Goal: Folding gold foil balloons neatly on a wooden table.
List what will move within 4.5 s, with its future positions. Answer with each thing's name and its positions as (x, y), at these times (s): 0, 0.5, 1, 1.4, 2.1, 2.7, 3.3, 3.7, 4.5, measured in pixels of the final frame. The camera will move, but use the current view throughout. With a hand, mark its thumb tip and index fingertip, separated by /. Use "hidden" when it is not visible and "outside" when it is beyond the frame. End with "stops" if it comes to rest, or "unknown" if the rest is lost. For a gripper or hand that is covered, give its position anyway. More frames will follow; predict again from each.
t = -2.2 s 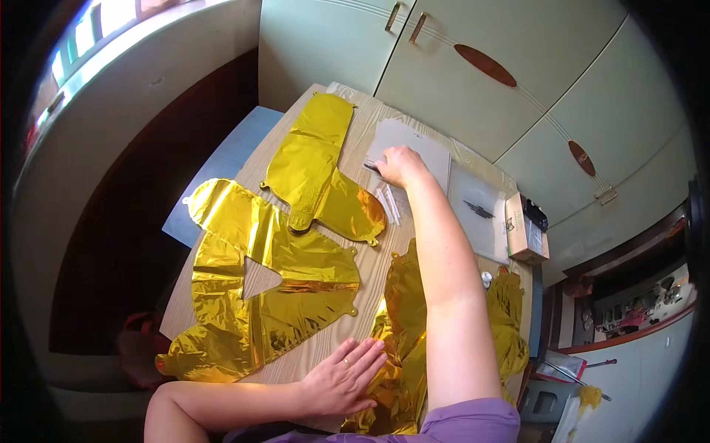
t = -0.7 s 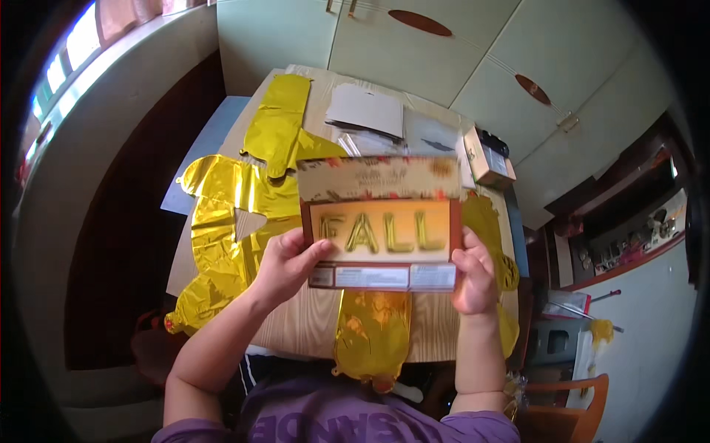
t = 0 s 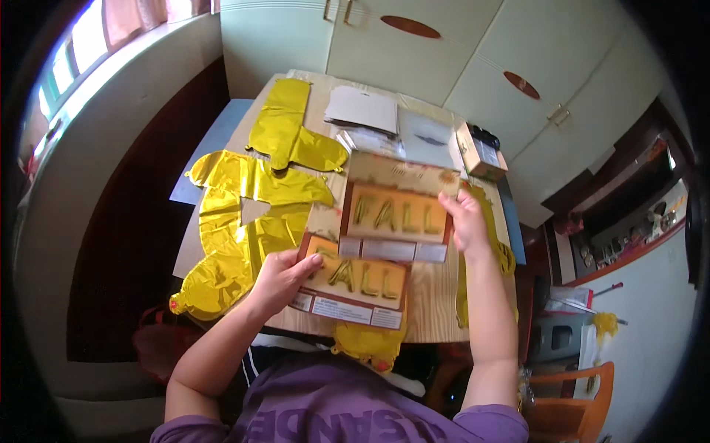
long gold foil balloon: (369, 341) (369, 341) (369, 341) (369, 341) (369, 341) (365, 297) (371, 330) (370, 334) (374, 291)
FALL printed card with gray back: (353, 282) (334, 266) (336, 258) (377, 246) (382, 249) (382, 251) (373, 279) (374, 284) (378, 260)
FALL printed card with gray back: (399, 208) (364, 107) stops
left hand: (320, 255)/(320, 268) (298, 264)/(303, 277) (308, 258)/(316, 269) (348, 237)/(352, 246) (340, 268)/(351, 250) (344, 265)/(352, 253) (322, 340)/(343, 315) (327, 333)/(338, 317) (334, 307)/(342, 287)
right hand: (441, 194)/(437, 190) (406, 73)/(404, 73) (367, 127)/(370, 134) (437, 248)/(441, 235) (391, 347)/(390, 308) (380, 345)/(376, 336) (401, 366)/(408, 341) (403, 337)/(402, 320) (400, 316)/(410, 297)

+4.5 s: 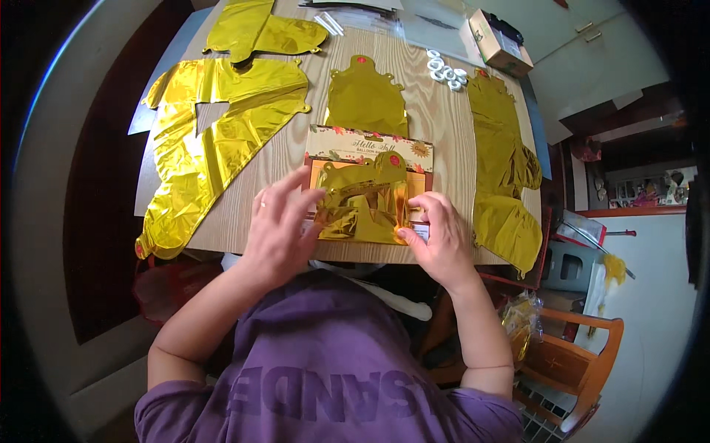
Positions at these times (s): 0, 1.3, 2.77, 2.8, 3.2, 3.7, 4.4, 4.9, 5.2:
long gold foil balloon: (364, 197) (353, 207) (379, 181) (379, 181) (385, 192) (382, 184) (382, 181) (379, 185) (384, 188)
FALL printed card with gray back: (369, 155) (361, 193) (371, 205) (370, 205) (376, 179) (374, 205) (376, 206) (372, 213) (374, 215)
left hand: (314, 221)/(319, 193) (321, 287)/(348, 265) (322, 223)/(302, 151) (321, 224)/(301, 150) (320, 190)/(281, 101) (341, 266)/(349, 239) (343, 266)/(353, 238) (329, 261)/(341, 244) (320, 258)/(332, 240)
right hand: (402, 230)/(414, 205) (370, 271)/(368, 252) (426, 252)/(424, 226) (426, 253)/(424, 227) (446, 226)/(443, 195) (420, 246)/(427, 218) (414, 263)/(416, 230) (417, 261)/(412, 241) (426, 263)/(426, 244)

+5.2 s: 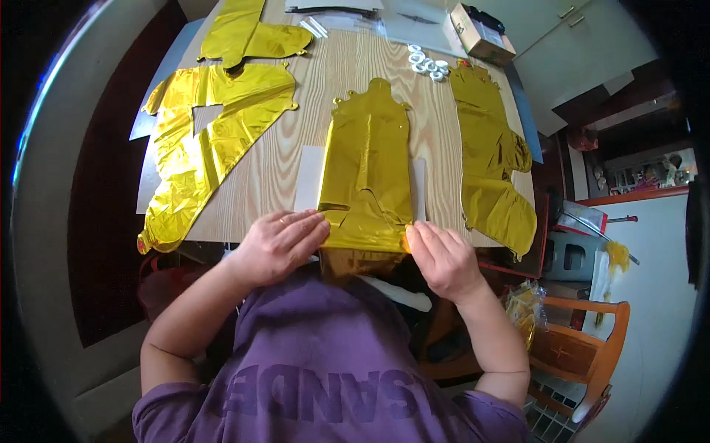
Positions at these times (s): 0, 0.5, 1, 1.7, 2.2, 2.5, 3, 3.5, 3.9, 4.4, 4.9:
long gold foil balloon: (368, 172) (357, 130) (357, 142) (365, 143) (359, 142) (356, 143) (355, 154) (341, 147) (364, 164) (356, 153) (372, 153)
FALL printed card with gray back: (362, 199) (351, 155) (355, 173) (360, 173) (356, 175) (345, 177) (419, 141) (434, 191) (415, 198) (359, 199) (370, 196)
left hand: (311, 243)/(322, 225) (299, 194)/(314, 177) (310, 239)/(323, 209) (346, 156)/(346, 103) (362, 252)/(364, 189) (352, 255)/(360, 195) (341, 257)/(356, 204) (321, 234)/(333, 193) (352, 256)/(356, 198) (352, 236)/(344, 177) (357, 228)/(349, 171)
right hand: (416, 245)/(414, 226) (411, 192)/(409, 175) (334, 265)/(332, 212) (321, 267)/(318, 213) (410, 175)/(414, 178) (398, 176)/(404, 180) (440, 147)/(439, 145) (489, 200)/(487, 196) (435, 192)/(446, 175) (377, 208)/(394, 164) (374, 216)/(405, 172)

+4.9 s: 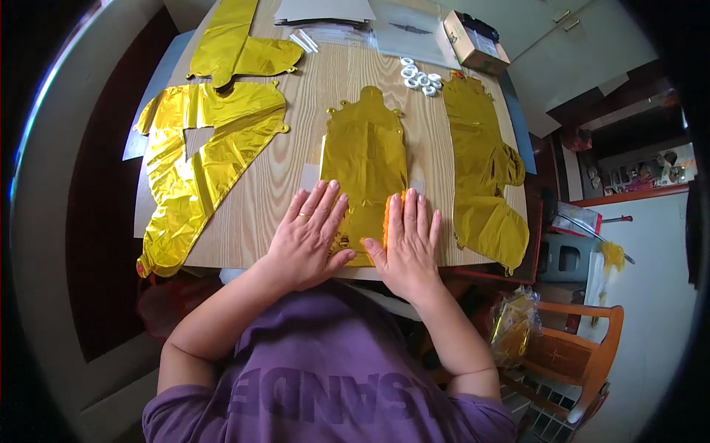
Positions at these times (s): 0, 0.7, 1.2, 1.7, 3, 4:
long gold foil balloon: (365, 175) (372, 232) (353, 261) (357, 269) (367, 326) (378, 234)
FALL printed card with gray back: (364, 216) (363, 277) (350, 300) (348, 312) (361, 323) (361, 251)
left hand: (351, 251)/(342, 196) (329, 290)/(320, 238) (316, 264)/(293, 197) (317, 277)/(303, 207) (315, 280)/(302, 287) (377, 256)/(376, 198)
right hand: (367, 238)/(398, 194) (408, 285)/(400, 275) (405, 305)/(393, 289) (398, 289)/(395, 274) (436, 291)/(434, 304) (413, 278)/(416, 293)

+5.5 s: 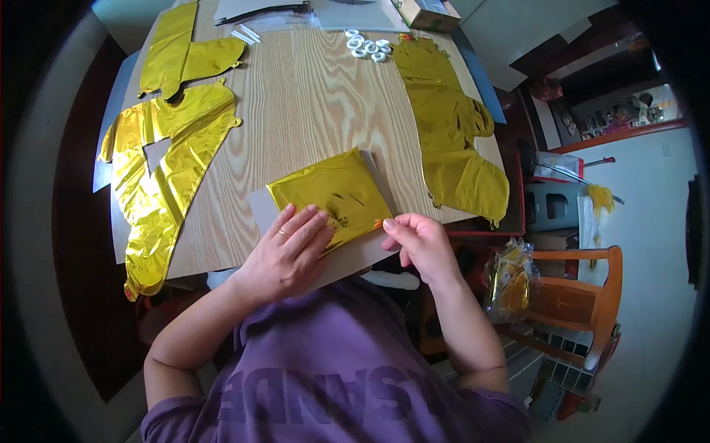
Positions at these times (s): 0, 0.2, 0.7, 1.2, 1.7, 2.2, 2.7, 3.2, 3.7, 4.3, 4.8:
long gold foil balloon: (331, 199) (325, 196) (316, 194) (307, 196) (306, 203) (308, 211) (308, 202) (313, 207) (316, 218) (314, 221) (317, 240)
FALL printed card with gray back: (328, 225) (323, 221) (314, 216) (306, 217) (303, 222) (308, 230) (309, 231) (313, 233) (315, 243) (315, 245) (320, 251)
left hand: (317, 260)/(328, 228) (310, 263)/(324, 239) (298, 260)/(306, 239) (286, 257)/(293, 244) (275, 274)/(286, 255) (279, 289)/(292, 268) (330, 269)/(356, 228) (335, 285)/(358, 239) (332, 297)/(359, 251) (329, 295)/(343, 248) (329, 188)/(327, 185)
right hand: (386, 220)/(386, 227) (390, 208)/(385, 220) (375, 205)/(376, 216) (362, 204)/(366, 220) (358, 221)/(360, 226) (361, 230)/(368, 232) (363, 234)/(379, 216) (385, 245)/(399, 254) (389, 245)/(376, 255) (367, 256)/(361, 251) (376, 263)/(371, 256)

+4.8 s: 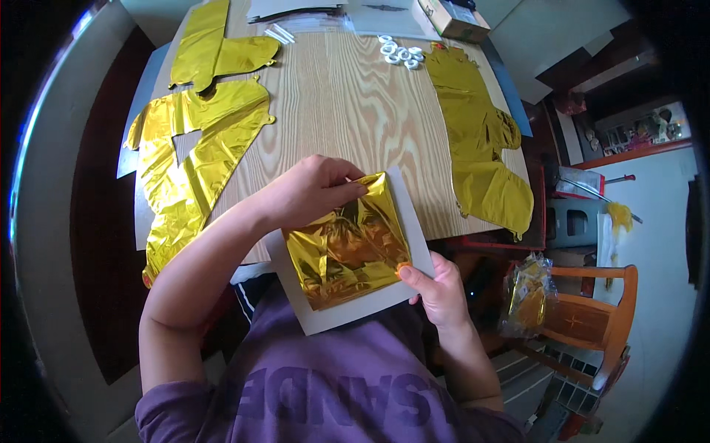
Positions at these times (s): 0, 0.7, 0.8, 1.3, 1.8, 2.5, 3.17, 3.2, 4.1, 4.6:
long gold foil balloon: (346, 241) (348, 245) (346, 246) (353, 230) (362, 226) (356, 222) (362, 217) (362, 217) (372, 200) (364, 198)
FALL printed card with gray back: (348, 253) (349, 256) (348, 256) (355, 242) (364, 233) (360, 231) (364, 230) (364, 230) (363, 212) (361, 213)
left hand: (362, 191)/(359, 188) (325, 217)/(326, 205) (321, 220)/(320, 212) (303, 198)/(280, 202) (401, 175)/(390, 170) (382, 159)/(364, 168) (323, 172)/(313, 183) (320, 171)/(312, 183) (376, 236)/(362, 169) unknown
right hand: (403, 268)/(398, 261) (407, 271)/(403, 260) (408, 272)/(404, 261) (402, 257)/(401, 249) (409, 251)/(408, 247) (411, 241)/(408, 240) (416, 241)/(411, 240) (414, 242)/(410, 241) (411, 232)/(417, 228) (368, 208)/(383, 161)

